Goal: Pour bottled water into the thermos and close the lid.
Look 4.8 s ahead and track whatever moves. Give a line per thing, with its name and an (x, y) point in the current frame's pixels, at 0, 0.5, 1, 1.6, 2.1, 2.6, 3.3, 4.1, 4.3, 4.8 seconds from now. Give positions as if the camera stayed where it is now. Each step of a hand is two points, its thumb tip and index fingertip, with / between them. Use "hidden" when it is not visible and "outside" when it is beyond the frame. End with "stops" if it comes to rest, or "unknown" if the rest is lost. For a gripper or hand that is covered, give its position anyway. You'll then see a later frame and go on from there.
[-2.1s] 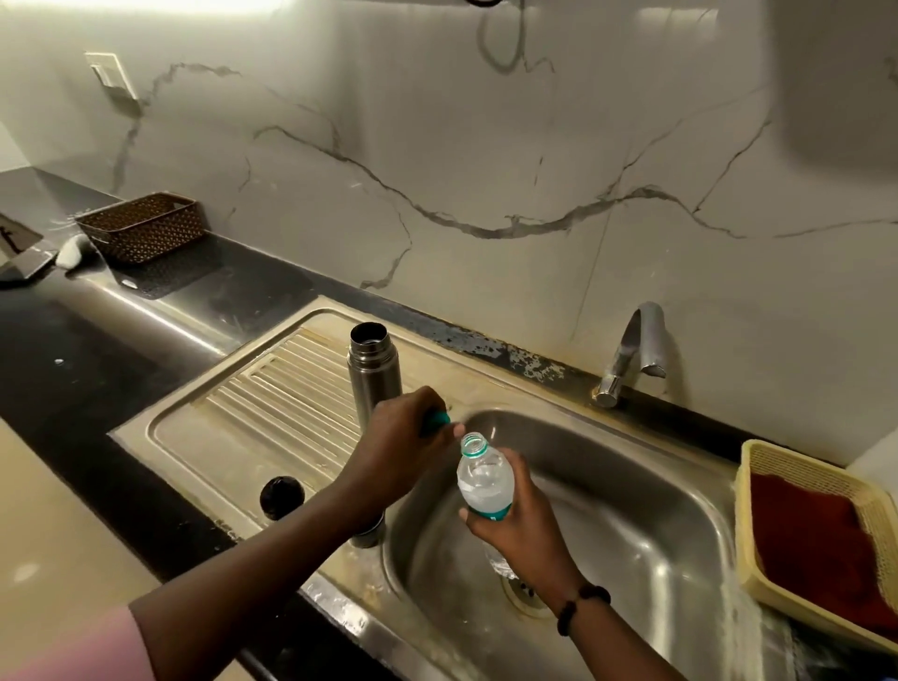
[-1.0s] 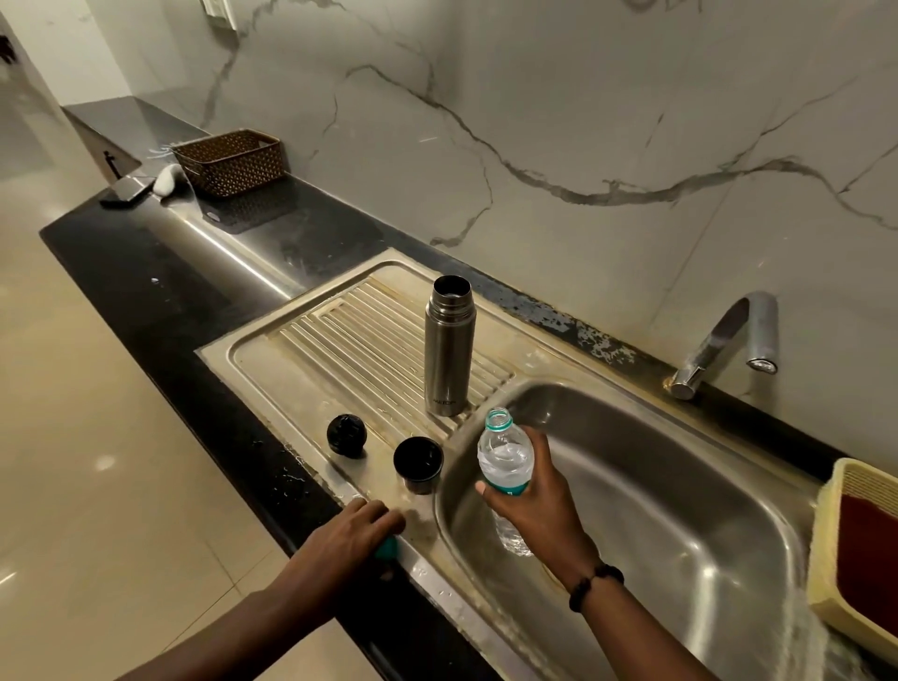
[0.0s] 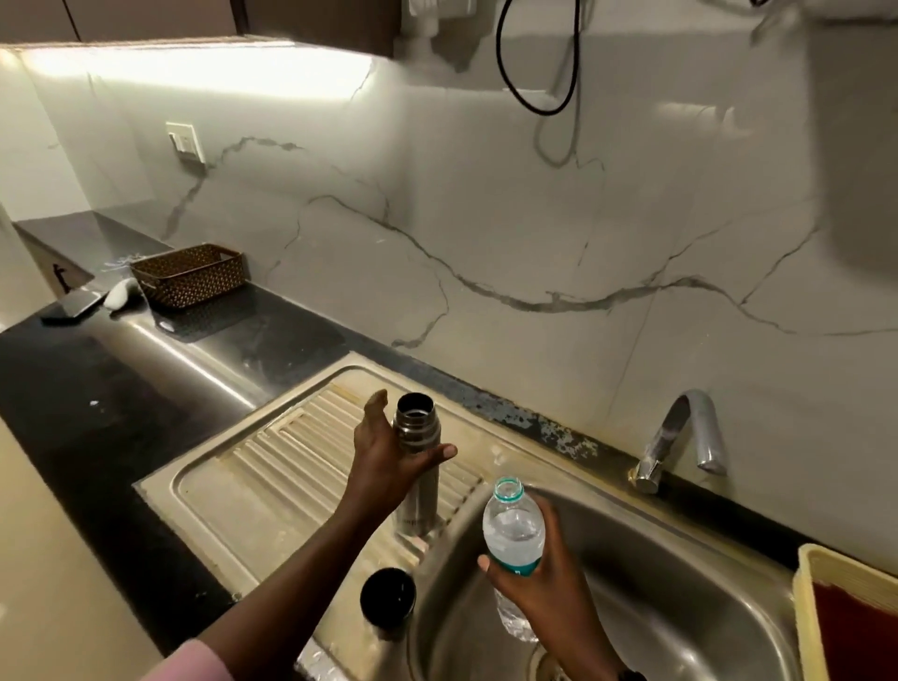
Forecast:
clear plastic water bottle with teal label: (516, 557) (552, 533) (624, 556) (693, 561) (714, 535) (719, 515) (712, 512) (711, 490) (709, 484) (707, 476)
stainless steel thermos: (417, 470) (438, 468) (515, 556) (543, 571) (551, 568) stops
left hand: (458, 451)/(389, 392) (471, 474)/(429, 418) (546, 574)/(517, 491) (573, 600)/(548, 502) (577, 597)/(566, 504) (576, 594)/(559, 497) (587, 598)/(569, 498) stops
right hand: (475, 568)/(509, 501) (509, 544)/(548, 476) (586, 584)/(606, 483) (666, 577)/(639, 470) (698, 566)/(650, 460) (702, 532)/(647, 440) (704, 527)/(640, 446) (714, 510)/(637, 445) (715, 509)/(639, 445) (708, 497)/(630, 445)

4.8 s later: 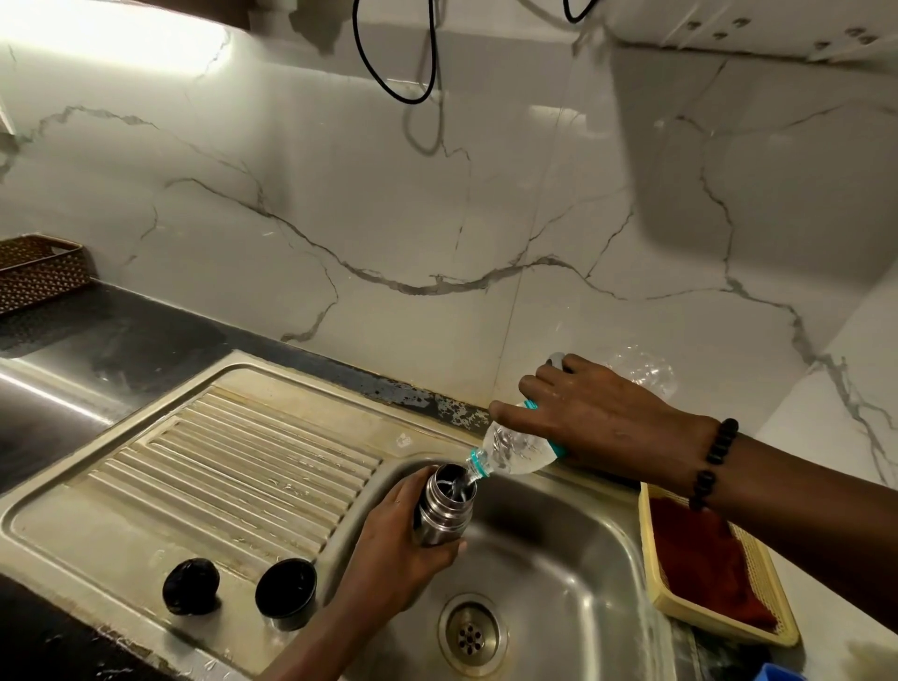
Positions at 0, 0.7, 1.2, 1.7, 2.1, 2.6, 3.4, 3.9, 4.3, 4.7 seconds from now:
clear plastic water bottle with teal label: (556, 421) (544, 408) (528, 403) (522, 388) (513, 410) (431, 477) (391, 497) (374, 540) (359, 567) (363, 596)
teal bottle cap: hidden hidden hidden hidden hidden hidden hidden outside outside (269, 570)
stainless steel thermos: (439, 528) (442, 533) (435, 531) (426, 528) (412, 517) (337, 461) (300, 472) stops
left hand: (467, 549)/(448, 463) (469, 549)/(447, 465) (465, 548)/(441, 463) (455, 546)/(435, 465) (443, 530)/(418, 454) (369, 457)/(339, 395) (326, 469)/(285, 412) outside outside (285, 586)/(268, 553)
right hand: (559, 440)/(495, 404) (530, 413)/(472, 405) (519, 412)/(456, 406) (512, 392)/(441, 393) (503, 417)/(444, 385) (399, 492)/(435, 430) (358, 517)/(394, 447) (337, 567)/(373, 488) (323, 600)/(357, 514) (332, 631)/(353, 548)

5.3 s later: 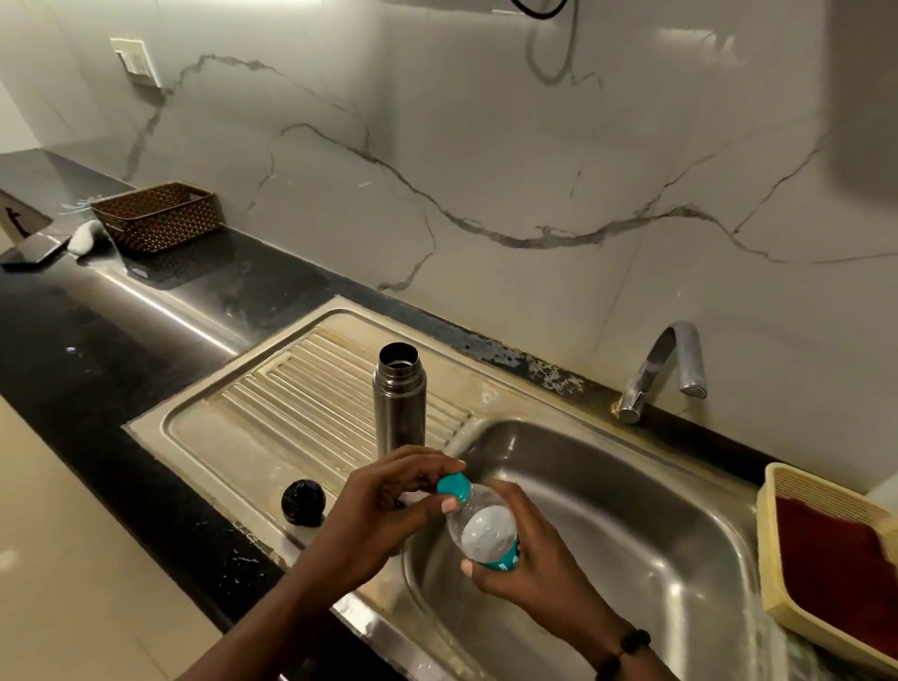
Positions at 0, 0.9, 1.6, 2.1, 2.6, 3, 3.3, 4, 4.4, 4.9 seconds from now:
clear plastic water bottle with teal label: (490, 538) (511, 365) (494, 360) stops
teal bottle cap: (453, 487) (519, 318) (503, 312) stops
stainless steel thermos: (400, 417) (400, 417) (402, 409) (406, 413) (465, 450) (480, 488) (483, 494) (500, 516) (522, 523) (535, 521)
black thermos stopper: (303, 503) (303, 503) (303, 503) (303, 503) (303, 503) (303, 503) (308, 494) (473, 453) (507, 458) (527, 456)
left hand: (456, 499)/(463, 464) (417, 387)/(369, 343) (430, 412)/(399, 359) (432, 416)/(406, 364) (483, 457)/(460, 389) (351, 502)/(318, 445) (327, 517)/(316, 470) (498, 482)/(490, 427) (542, 480)/(513, 432) (557, 497)/(539, 428)
right hand: (459, 561)/(477, 485) (484, 378)/(518, 334) (483, 379)/(514, 342) (439, 430)/(467, 365) (443, 475)/(466, 407) (448, 509)/(478, 451) (450, 516)/(480, 459) (472, 537)/(499, 473) (495, 542)/(519, 475) (508, 537)/(531, 475)

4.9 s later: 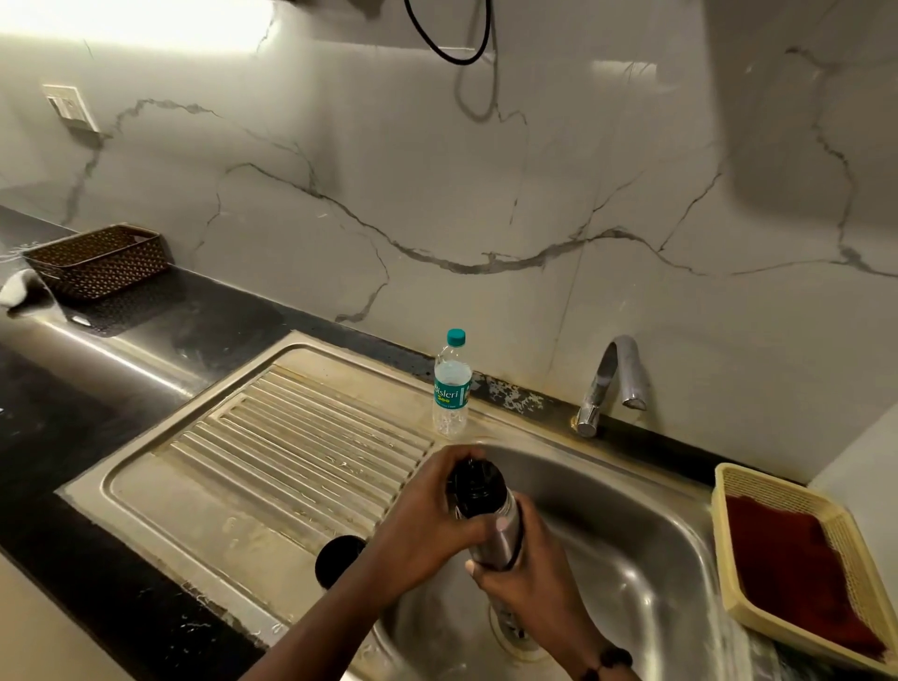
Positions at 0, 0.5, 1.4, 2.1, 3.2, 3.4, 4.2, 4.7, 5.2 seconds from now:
stainless steel thermos: (495, 549) (507, 544) (517, 537) (523, 534) (532, 541) (526, 545) (503, 550) (508, 553) (484, 569)
black thermos stopper: (476, 486) (489, 479) (503, 466) (511, 461) (527, 468) (530, 472) (490, 468) (496, 471) (473, 490)
left hand: (508, 525)/(488, 456) (518, 506)/(499, 447) (545, 501)/(500, 437) (543, 484)/(506, 434) (550, 498)/(533, 451) (550, 508)/(536, 452) (507, 487)/(485, 440) (508, 502)/(481, 442) (360, 603)/(375, 545)
right hand: (467, 570)/(487, 503) (477, 562)/(498, 493) (485, 554)/(508, 491) (492, 546)/(515, 488) (500, 557)/(518, 483) (502, 568)/(510, 479) (469, 562)/(490, 498) (477, 561)/(497, 501) (457, 582)/(477, 522)

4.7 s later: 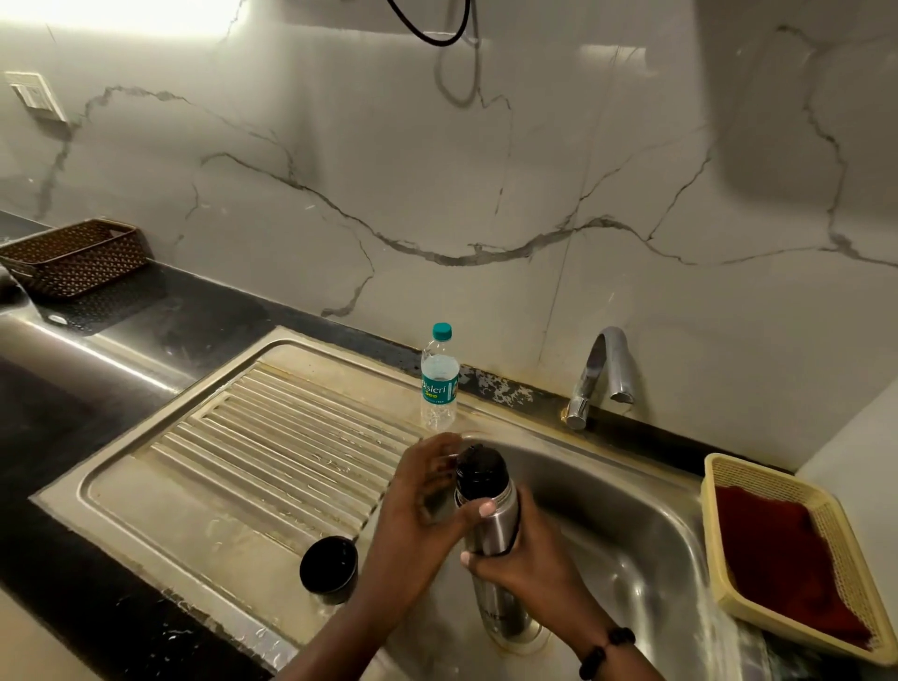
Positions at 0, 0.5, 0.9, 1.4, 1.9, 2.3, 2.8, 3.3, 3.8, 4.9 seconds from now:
stainless steel thermos: (495, 553) (471, 571) (490, 573) (519, 552) (527, 546) (535, 538) (540, 547) (554, 537) (546, 538) (366, 470)
black thermos stopper: (481, 470) (459, 490) (476, 494) hidden hidden hidden hidden hidden hidden hidden
steel cup lid with black interior: (330, 569) (329, 575) (392, 475) (504, 484) (526, 470) (537, 460) (544, 460) (570, 454) (558, 449) (358, 409)
left hand: (493, 503)/(464, 443) (347, 607)/(361, 548) (417, 480)/(394, 436) (515, 511)/(494, 445) (560, 493)/(509, 423) (566, 481)/(524, 427) (564, 501)/(537, 398) (572, 478)/(557, 403) (597, 486)/(536, 413) (401, 442)/(355, 398)
right hand: (463, 563)/(484, 500) (444, 585)/(463, 523) (458, 591)/(479, 523) (487, 571)/(505, 497) (491, 562)/(514, 495) (499, 554)/(524, 487) (505, 559)/(523, 476) (514, 543)/(541, 473) (507, 546)/(534, 478) (409, 525)/(440, 442)

